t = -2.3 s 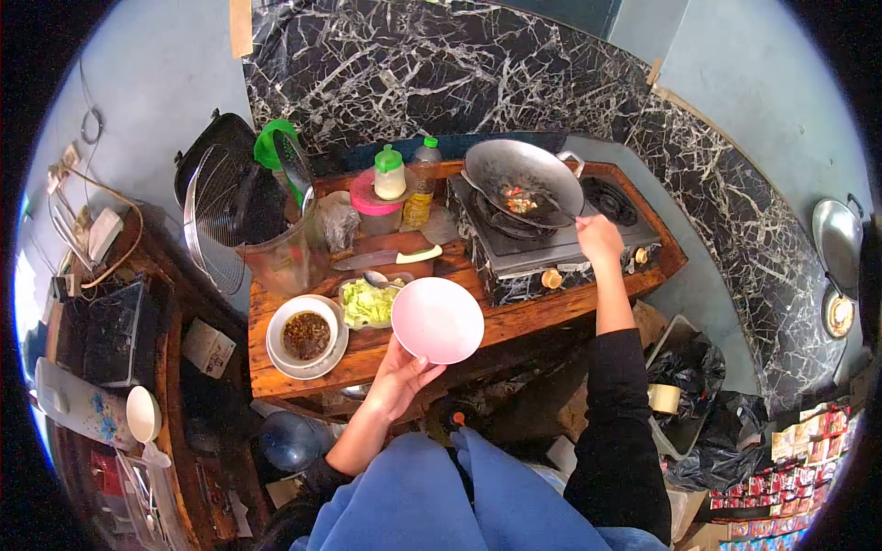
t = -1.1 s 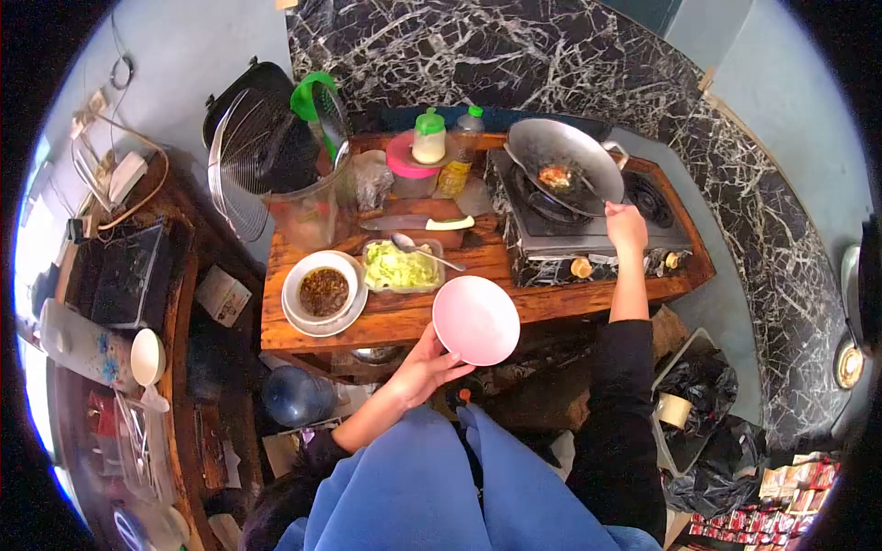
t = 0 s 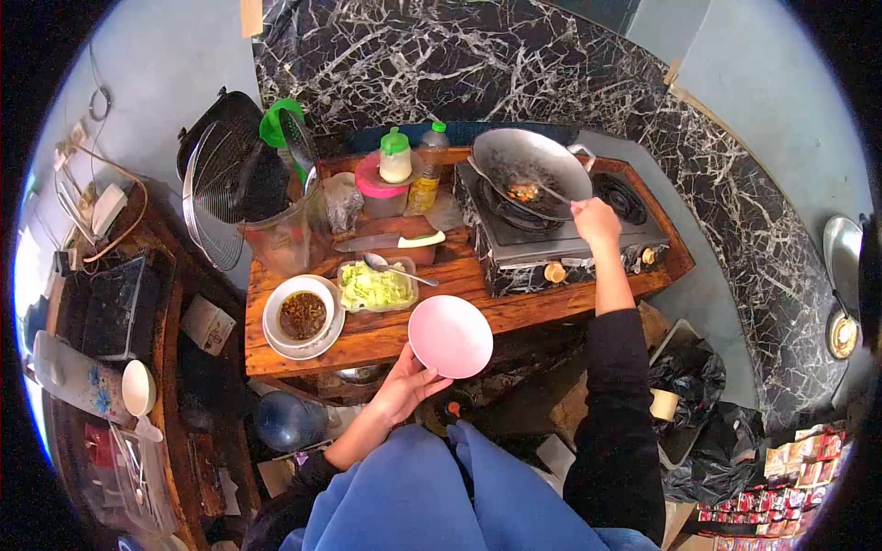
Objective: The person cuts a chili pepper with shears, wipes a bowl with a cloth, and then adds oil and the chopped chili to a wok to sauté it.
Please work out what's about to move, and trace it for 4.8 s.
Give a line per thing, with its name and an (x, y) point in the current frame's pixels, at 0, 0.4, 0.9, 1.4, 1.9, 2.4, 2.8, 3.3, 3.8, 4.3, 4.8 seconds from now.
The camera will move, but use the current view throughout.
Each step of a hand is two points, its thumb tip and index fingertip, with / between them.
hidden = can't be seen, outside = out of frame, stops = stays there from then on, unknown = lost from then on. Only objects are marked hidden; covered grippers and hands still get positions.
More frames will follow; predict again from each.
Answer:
pink bowl: (451, 336) (442, 337) (436, 338) (434, 336) (429, 342) (429, 347) (436, 348) (428, 347) (434, 345) (434, 345) (439, 340)
metal spatula with dark handle: (550, 193) (562, 204) (567, 203) (551, 199) (563, 201) (552, 194) (543, 190) (567, 205) (538, 190) (548, 194) (567, 199)
left hand: (437, 367)/(428, 332) (428, 369)/(420, 333) (425, 370)/(415, 333) (423, 369)/(413, 332) (417, 374)/(407, 339) (418, 381)/(406, 343) (424, 379)/(414, 342) (418, 380)/(407, 343) (422, 379)/(412, 342) (422, 379)/(413, 342) (424, 373)/(419, 336)
right hand: (574, 205)/(575, 206) (587, 215)/(592, 223) (594, 217)/(595, 223) (568, 217)/(569, 213) (588, 223)/(586, 221) (578, 213)/(578, 215) (562, 206)/(563, 209) (593, 218)/(594, 220) (558, 203)/(558, 204) (571, 216)/(571, 218) (595, 220)/(594, 220)

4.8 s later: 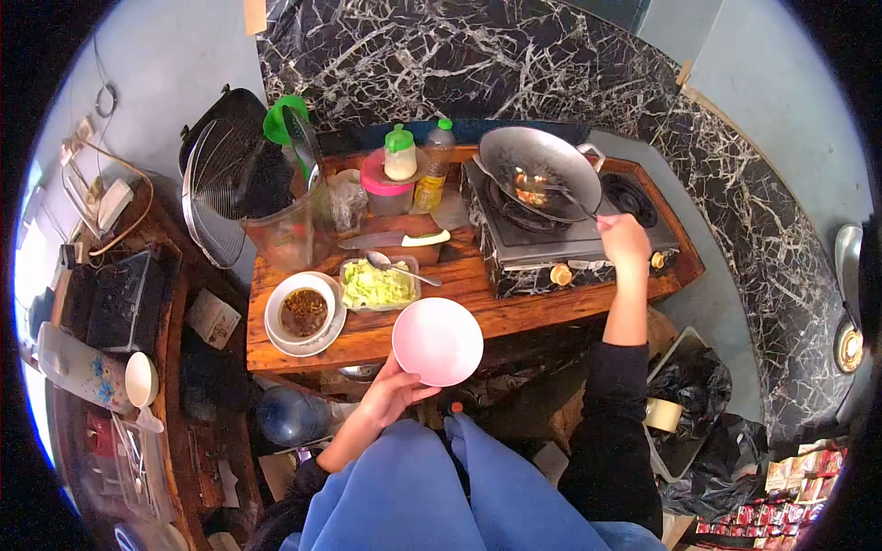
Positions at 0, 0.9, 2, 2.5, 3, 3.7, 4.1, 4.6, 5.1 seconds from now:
right hand: (601, 222)/(601, 222) (592, 214)/(591, 213) (588, 212)/(588, 215) (583, 207)/(582, 207) (587, 214)/(586, 212) (586, 210)/(584, 212) (593, 215)/(592, 216) (596, 221)/(595, 220) (583, 215)/(582, 212)

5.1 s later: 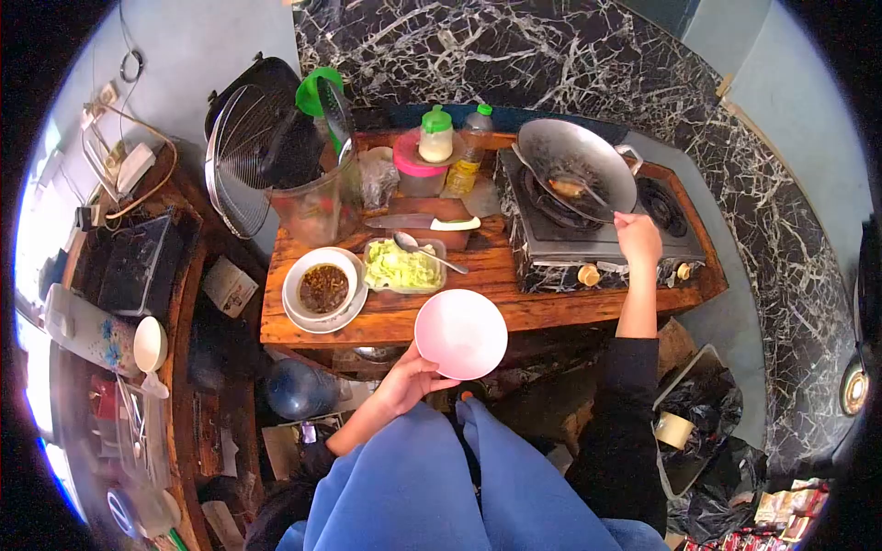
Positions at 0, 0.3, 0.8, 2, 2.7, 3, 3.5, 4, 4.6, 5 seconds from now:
metal spatula with dark handle: (595, 197) (627, 195) (616, 207) (606, 200) (617, 203) (626, 206) (621, 208) (642, 210) (625, 216) (629, 217)
right hand: (619, 218)/(618, 214) (649, 223)/(647, 217) (643, 232)/(642, 228) (624, 222)/(623, 222) (639, 229)/(637, 226) (648, 233)/(646, 228) (643, 234)/(642, 229) (658, 241)/(658, 236) (645, 253)/(645, 244) (649, 253)/(649, 241)

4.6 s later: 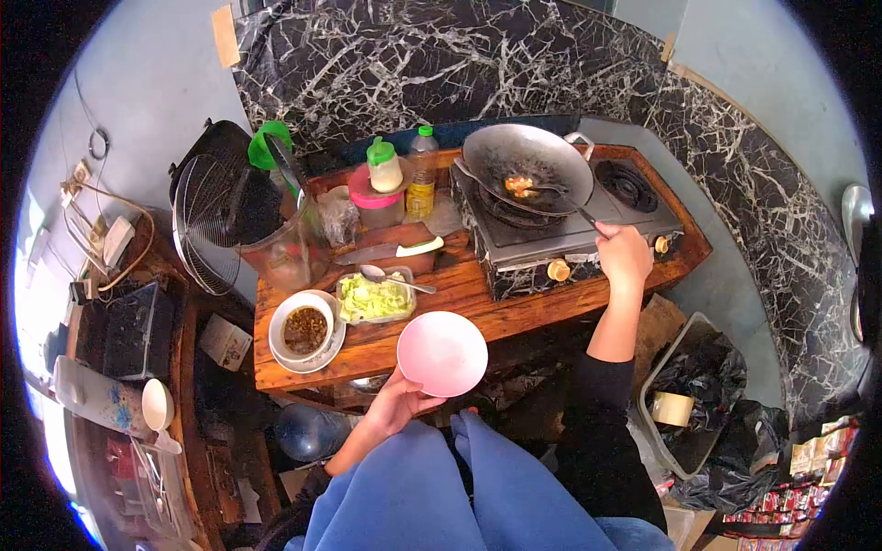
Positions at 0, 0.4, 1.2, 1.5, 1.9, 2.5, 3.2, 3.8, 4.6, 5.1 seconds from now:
metal spatula with dark handle: (573, 204) (577, 204) (572, 203) (559, 199) (551, 184) (556, 196) (542, 189) (546, 184) (545, 184) (555, 179)
right hand: (601, 236)/(600, 227) (606, 236)/(605, 224) (604, 238)/(602, 226) (588, 221)/(587, 221) (578, 210)/(575, 203) (581, 217)/(583, 215) (568, 203)/(571, 209) (568, 204)/(569, 200) (565, 205)/(567, 203) (572, 196)/(572, 190)

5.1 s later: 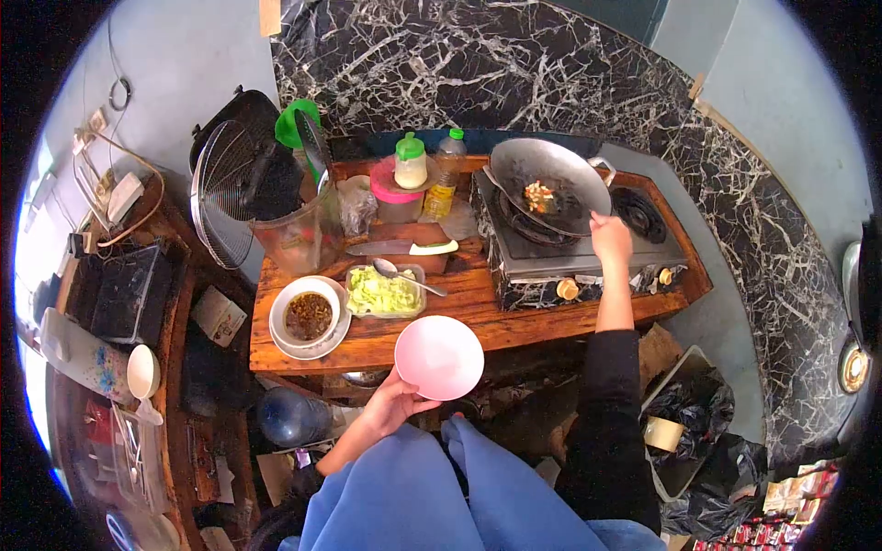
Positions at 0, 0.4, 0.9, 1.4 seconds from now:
right hand: (593, 219)/(594, 213) (609, 239)/(607, 233) (586, 219)/(585, 213) (605, 239)/(607, 240)

